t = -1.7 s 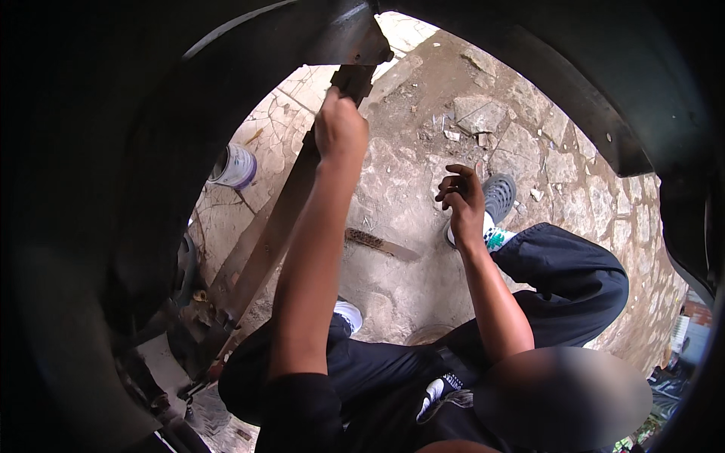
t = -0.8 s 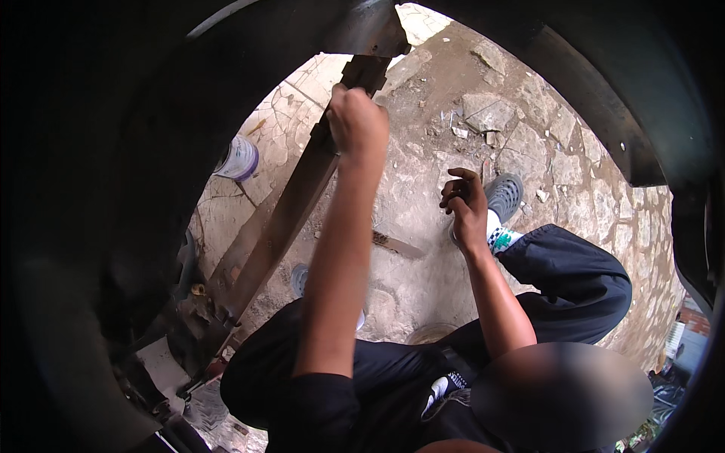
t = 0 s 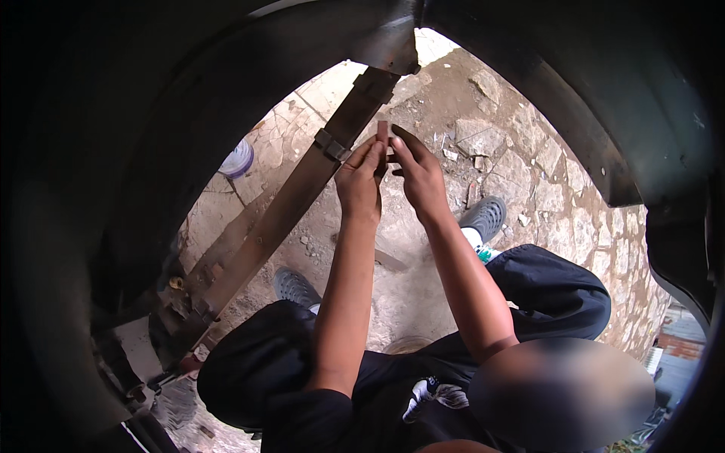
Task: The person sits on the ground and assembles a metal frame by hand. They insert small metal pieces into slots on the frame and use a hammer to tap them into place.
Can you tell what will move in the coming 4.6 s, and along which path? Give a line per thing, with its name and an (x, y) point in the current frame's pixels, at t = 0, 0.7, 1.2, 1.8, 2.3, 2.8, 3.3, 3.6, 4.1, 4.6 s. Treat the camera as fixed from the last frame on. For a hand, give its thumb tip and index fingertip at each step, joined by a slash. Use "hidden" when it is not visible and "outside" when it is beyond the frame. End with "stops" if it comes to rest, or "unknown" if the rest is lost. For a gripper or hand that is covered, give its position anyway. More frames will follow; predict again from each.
small reddish-brown sandpaper piece: (383, 133) (364, 105) (369, 103) hidden hidden hidden hidden hidden hidden hidden
left hand: (373, 145)/(377, 137) (349, 115)/(351, 106) (342, 108)/(344, 98) (331, 116)/(332, 106) (333, 122)/(334, 107) (363, 152)/(330, 110) (349, 149)/(324, 116) stops
right hand: (392, 143)/(393, 132) (379, 103)/(377, 96) (375, 102)/(376, 99) (377, 105)/(373, 100) (386, 107)/(378, 105) (373, 97)/(371, 100) (358, 87)/(359, 91) (377, 102)/(373, 105) (378, 101)/(375, 100) (372, 93)/(372, 93)

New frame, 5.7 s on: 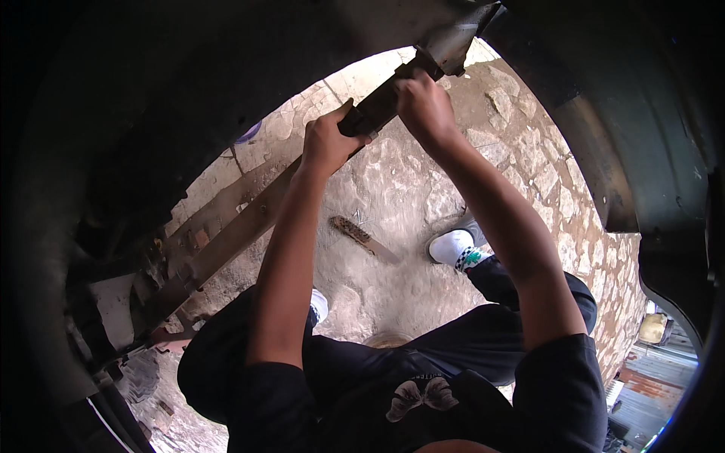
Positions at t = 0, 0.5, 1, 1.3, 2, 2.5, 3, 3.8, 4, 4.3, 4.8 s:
small reddish-brown sandpaper piece: hidden (434, 147) (414, 100) hidden hidden hidden hidden hidden hidden hidden hidden
left hand: (367, 138)/(348, 99) (368, 143)/(351, 102) (377, 139)/(353, 106) (379, 138)/(358, 105) (377, 137)/(356, 108) (375, 135)/(354, 107) (379, 137)/(357, 108) (359, 139)/(355, 106) (348, 135)/(349, 106) (344, 133)/(349, 92) (344, 131)/(341, 99)
right hand: (404, 90)/(402, 94) (432, 153)/(434, 146) (418, 109)/(414, 98) (409, 93)/(405, 90) (401, 87)/(399, 89) (397, 93)/(393, 95) (394, 99)/(394, 101) (383, 102)/(382, 103) (381, 103)/(380, 106) stops

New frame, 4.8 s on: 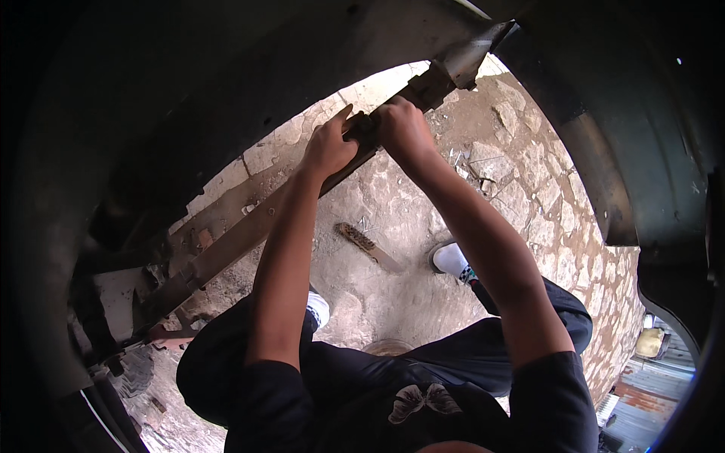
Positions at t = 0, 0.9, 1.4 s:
small reddish-brown sandpaper piece: hidden (438, 168) (392, 134)
left hand: (350, 140)/(347, 108) (355, 141)/(358, 112) (374, 151)/(349, 113)
right hand: (387, 120)/(381, 119) (438, 164)/(434, 163) (398, 143)/(394, 132)

